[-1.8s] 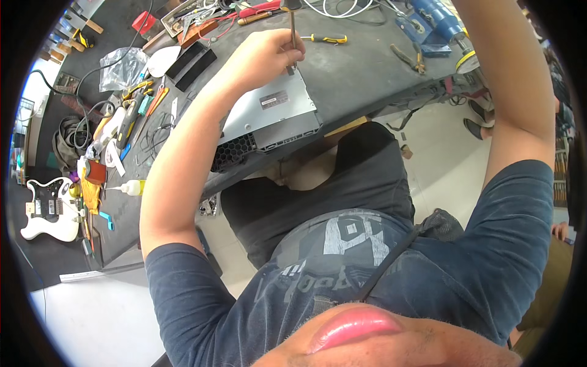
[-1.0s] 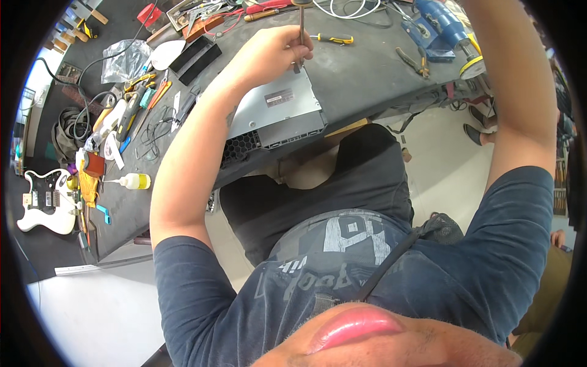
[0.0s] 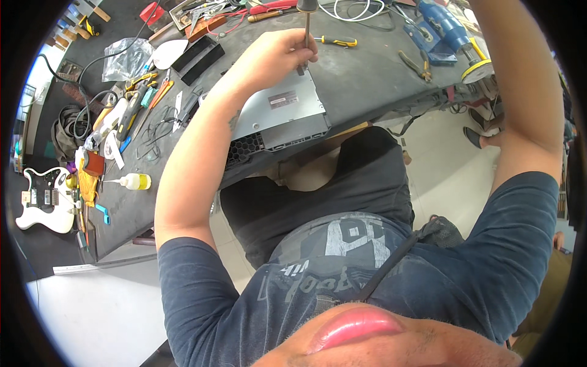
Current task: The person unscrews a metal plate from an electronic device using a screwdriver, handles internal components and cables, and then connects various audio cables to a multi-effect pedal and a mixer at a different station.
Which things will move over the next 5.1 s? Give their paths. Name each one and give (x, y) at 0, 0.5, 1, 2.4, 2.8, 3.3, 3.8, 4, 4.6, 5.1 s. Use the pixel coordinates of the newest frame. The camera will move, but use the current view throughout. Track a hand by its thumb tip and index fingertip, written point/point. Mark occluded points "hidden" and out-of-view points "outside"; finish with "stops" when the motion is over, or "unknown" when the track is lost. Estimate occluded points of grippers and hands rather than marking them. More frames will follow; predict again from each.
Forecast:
large yellow and black screwdriver: (307, 20) (301, 15) (304, 14) (115, 40) (102, 48) (107, 54) (159, 36) (157, 36) (157, 36) (140, 26)
small yellow and black screwdriver: (330, 41) (330, 41) (330, 41) (330, 41) (330, 41) (330, 41) (330, 41) (326, 43) (333, 36) (311, 24)
black plastic box: (199, 60) (199, 60) (199, 60) (199, 60) (199, 60) (199, 60) (199, 60) (199, 60) (191, 48) (163, 61)
left hand: (310, 51)/(313, 50) (306, 54)/(309, 53) (307, 53)/(311, 51) (165, 21)/(168, 21) (170, 19)/(174, 19) (134, 41)/(142, 40) (172, 64)/(162, 65) (165, 63)/(159, 64) (179, 59)/(165, 54) (153, 56)/(146, 62)
right hand: outside outside outside (246, 65)/(228, 56) (258, 11)/(257, 8) (281, 38)/(279, 29) (316, 25)/(316, 19) (325, 40)/(325, 34) stops

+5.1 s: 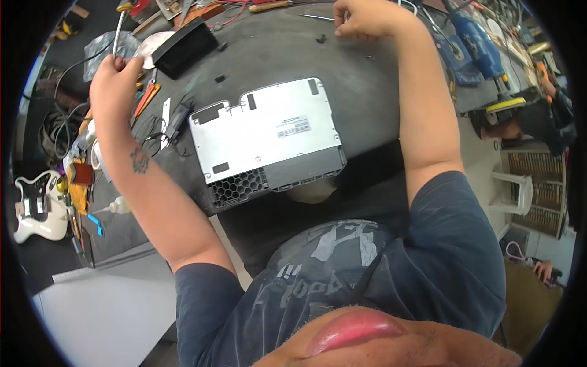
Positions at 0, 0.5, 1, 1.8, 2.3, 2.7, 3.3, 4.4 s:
large yellow and black screwdriver: (121, 18) (196, 20) (157, 14) (159, 10) (160, 9) (168, 11) (166, 16) (309, 47)
small yellow and black screwdriver: (330, 19) (356, 25) stops
tiny metal screw: (370, 57) hidden hidden hidden (347, 17) (323, 31) (323, 29) (332, 128)
left hand: (136, 54)/(130, 61) (170, 1)/(183, 5) outside/(236, 3) outside/(234, 1) outside/(259, 4) (254, 3)/(279, 2) (256, 6)/(282, 3) (332, 74)/(337, 80)
right hand: (346, 38)/(348, 34) (376, 56)/(377, 48) (369, 54)/(371, 46) (372, 51)/(367, 46) (362, 21)/(350, 13) (340, 28)/(328, 20) (341, 27)/(336, 18) (411, 11)/outside

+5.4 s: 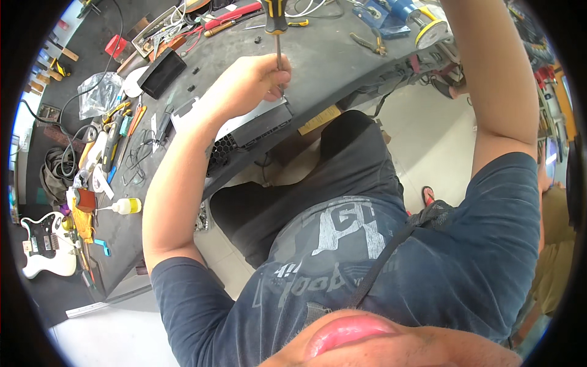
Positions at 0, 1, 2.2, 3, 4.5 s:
large yellow and black screwdriver: (278, 39) (278, 49) (283, 53) (283, 50) (319, 36)
right hand: outside outside outside (302, 7)/outside (334, 44)/(344, 33)

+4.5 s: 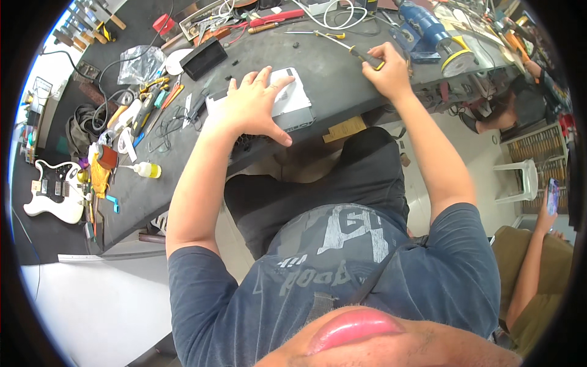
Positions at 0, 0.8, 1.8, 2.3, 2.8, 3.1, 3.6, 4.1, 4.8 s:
multi-effect pedal with metal base: (275, 108) (253, 92) (268, 95) (272, 99) (271, 99) (274, 94) stops
large yellow and black screwdriver: (351, 50) (361, 59) stops
left hand: (277, 138)/(288, 75) (259, 119)/(185, 77) (268, 129)/(220, 116) (271, 134)/(222, 114) (271, 133)/(222, 114) (249, 105)/(231, 82) (233, 60)/(228, 53) (241, 65)/(236, 57) (244, 67)/(241, 58)
right hand: (365, 60)/(375, 51) (336, 76)/(340, 64) (305, 32)/(306, 33) (304, 28)/(305, 28) (294, 41)/(294, 38) (298, 40)/(298, 35) (310, 40)/(307, 33) stops

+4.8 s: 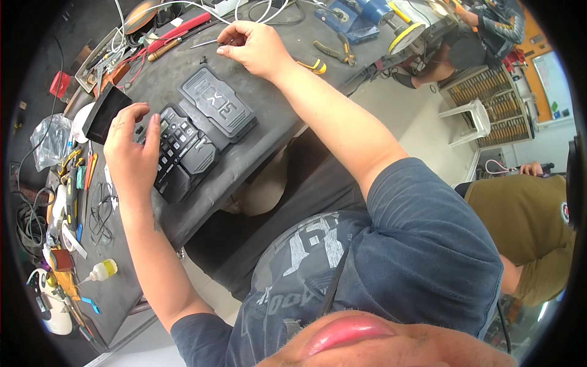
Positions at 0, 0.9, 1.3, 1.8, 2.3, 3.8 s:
small black knob: (203, 61) (203, 61) (203, 61) (203, 61) (203, 61) (155, 113)
left hand: (151, 115)/(144, 104) (152, 115)/(145, 106) (153, 114)/(145, 105) (154, 115)/(146, 106) (154, 114)/(146, 106) (127, 135)/(129, 130)
right hand: (220, 49)/(222, 39) (223, 49)/(222, 40) (223, 48)/(221, 40) (222, 49)/(220, 41) (223, 49)/(220, 41) (153, 113)/(147, 112)

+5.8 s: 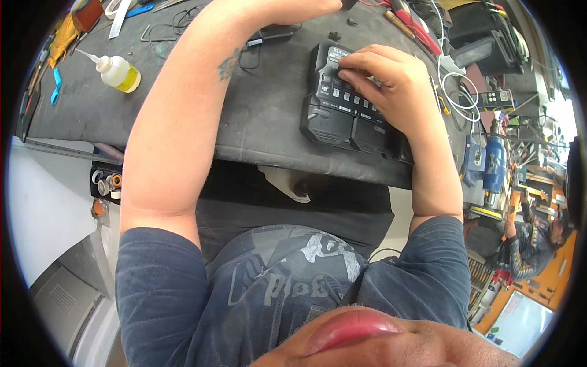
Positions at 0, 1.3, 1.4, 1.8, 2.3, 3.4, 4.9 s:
small black knob: (335, 36) (329, 32) (332, 27) (367, 28) (397, 42) (343, 76) (325, 74)
left hand: (331, 1)/outside (330, 28)/(336, 23) (335, 26)/(341, 18) (370, 22)/(375, 13) outside outside (339, 25)/(352, 21)
right hand: (348, 73)/(346, 61) (405, 47)/(397, 34) (401, 49)/(393, 37) (396, 49)/(394, 31) (414, 50)/(409, 31) (371, 80)/(363, 69) (429, 35)/(420, 28)

